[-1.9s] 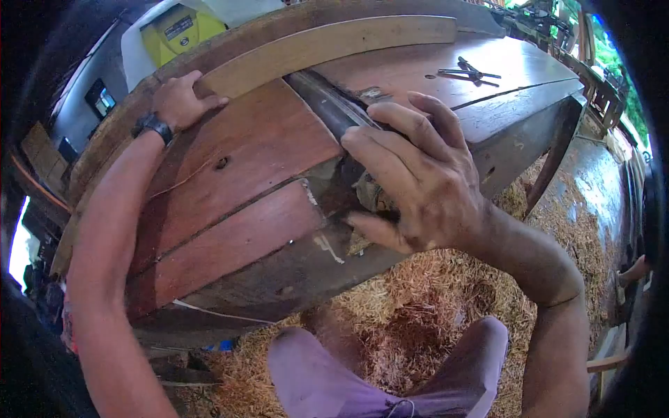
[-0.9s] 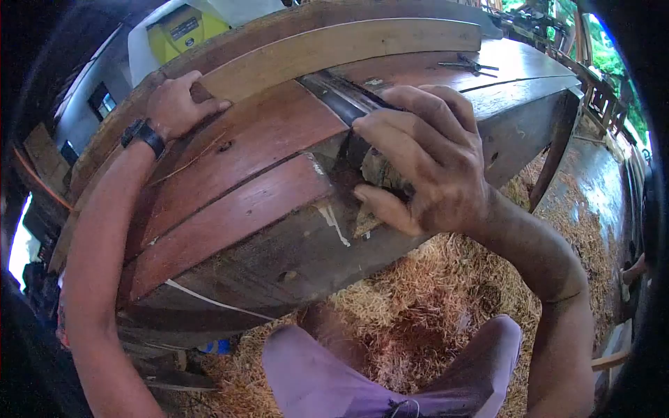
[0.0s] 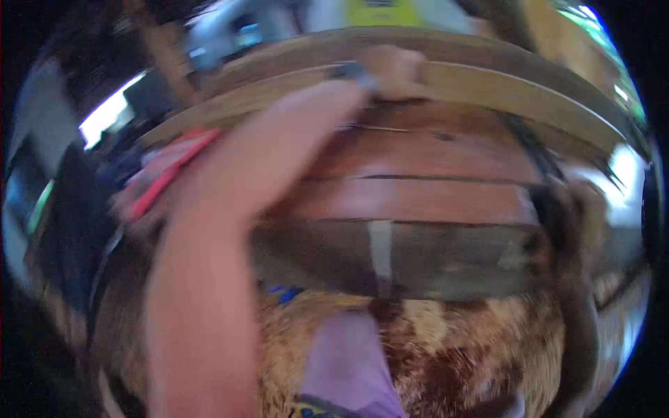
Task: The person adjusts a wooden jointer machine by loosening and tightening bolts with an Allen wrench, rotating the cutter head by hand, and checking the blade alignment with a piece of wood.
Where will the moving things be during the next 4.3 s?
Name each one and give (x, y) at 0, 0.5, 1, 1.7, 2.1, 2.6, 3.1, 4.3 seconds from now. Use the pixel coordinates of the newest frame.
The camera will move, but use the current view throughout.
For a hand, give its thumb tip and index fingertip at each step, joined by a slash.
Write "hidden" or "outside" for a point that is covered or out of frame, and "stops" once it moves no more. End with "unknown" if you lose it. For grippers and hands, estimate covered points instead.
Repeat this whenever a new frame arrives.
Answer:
long pale wooden board: (452, 83) (442, 73) (443, 70) (443, 71) (442, 70) (440, 69) (445, 66) (445, 66)
dark metal jointer cutter head: (533, 152) (519, 136) (533, 151) (531, 149) (533, 150) (534, 149) (533, 143) (532, 154)
left hand: (435, 99)/(419, 72) (428, 90)/(403, 60) (431, 85)/(408, 59) (427, 83)/(407, 56) (429, 85)/(409, 57) (426, 83)/(406, 54) (445, 103)/(438, 91) (446, 97)/(443, 92)
right hand: (536, 227)/(553, 189) (545, 222)/(558, 180) (536, 222)/(563, 183) (537, 228)/(559, 193) (538, 220)/(566, 187) (537, 224)/(564, 190) (536, 227)/(562, 193) (553, 93)/(540, 78)

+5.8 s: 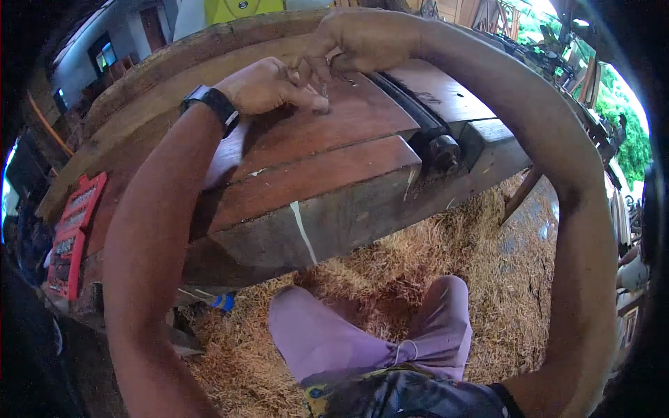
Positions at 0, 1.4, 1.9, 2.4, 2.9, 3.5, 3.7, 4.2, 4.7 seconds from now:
metal T-handle Allen wrench: (321, 84) (321, 83) (314, 120) (326, 183) (373, 121) (351, 127) (359, 123) (351, 114) (351, 105)
left hand: (318, 104)/(303, 106) (283, 105)/(278, 97) (274, 108)/(280, 106) (232, 136)/(229, 127) (156, 259)/(178, 285) (173, 241)/(184, 265) (174, 243)/(188, 272) (322, 132)/(296, 131) (338, 104)/(332, 109)
right hand: (338, 74)/(330, 72) (324, 79)/(323, 76) (353, 76)/(351, 81) (316, 159)/(320, 136) (358, 85)/(353, 99) (353, 86)/(332, 103) (346, 91)/(324, 108) (333, 119)/(332, 132) (331, 58)/(297, 72)

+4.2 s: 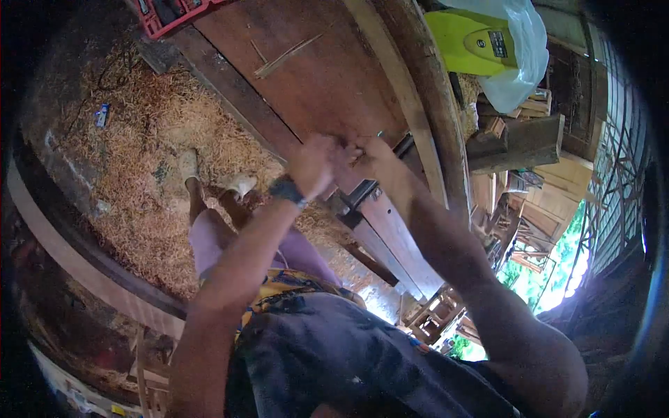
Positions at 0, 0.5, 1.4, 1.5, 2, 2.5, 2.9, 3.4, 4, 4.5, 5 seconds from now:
left hand: (330, 154)/(329, 140) (355, 153)/(354, 146) (348, 151)/(350, 142) (349, 152)/(351, 144) (348, 170)/(354, 164) (351, 143)/(358, 145) (346, 142)/(359, 141) stops
right hand: (349, 146)/(344, 143) (374, 155)/(365, 134) (380, 158)/(372, 138) (374, 157)/(363, 134) (362, 161)/(355, 154) (368, 157)/(365, 138) (360, 155)/(358, 152) (372, 164)/(374, 156) (367, 149)/(367, 138) (368, 160)/(368, 156) (367, 164)/(370, 164)

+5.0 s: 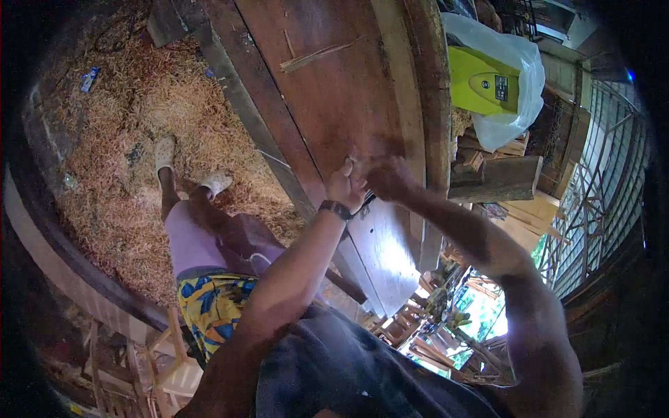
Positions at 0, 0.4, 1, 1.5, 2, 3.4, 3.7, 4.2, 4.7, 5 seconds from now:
left hand: (346, 159)/(361, 157) (350, 158)/(361, 157) (333, 215)/(342, 224) (321, 212)/(325, 219) (314, 213)/(317, 218) (253, 192)/(260, 193) (219, 177)/(224, 178) (200, 188)/(204, 187) (197, 188)/(203, 183) (191, 175)/(196, 173)
right hand: (365, 182)/(368, 182) (375, 170)/(369, 159) (348, 171)/(344, 167) (368, 179)/(370, 176) (366, 172)/(360, 163) (345, 166)/(343, 161) (355, 167)/(357, 160) (359, 173)/(357, 162) (352, 172)/(355, 168) (346, 160)/(345, 169)

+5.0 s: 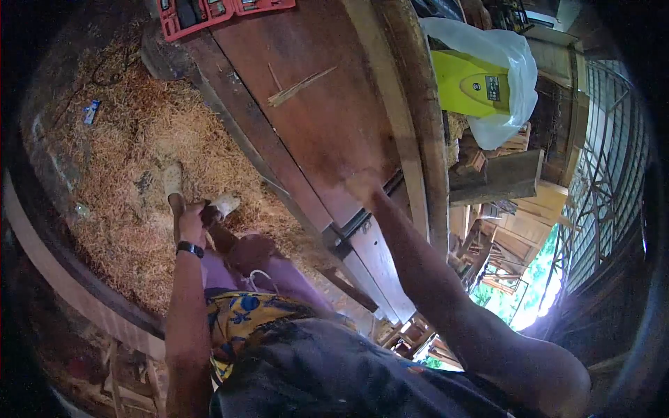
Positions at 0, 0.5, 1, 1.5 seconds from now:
long pale wooden board: (378, 57) (378, 57) (384, 64) (368, 81)
metal T-handle Allen wrench: (346, 182) (380, 192) (344, 290) (280, 298)
left hand: (199, 204)/(203, 202) (283, 148)/(279, 149) (393, 112)/(403, 93) (374, 125)/(378, 118)
right hand: (344, 177)/(344, 186) (372, 194)/(374, 191) (340, 290)/(340, 292) (275, 295)/(276, 293)

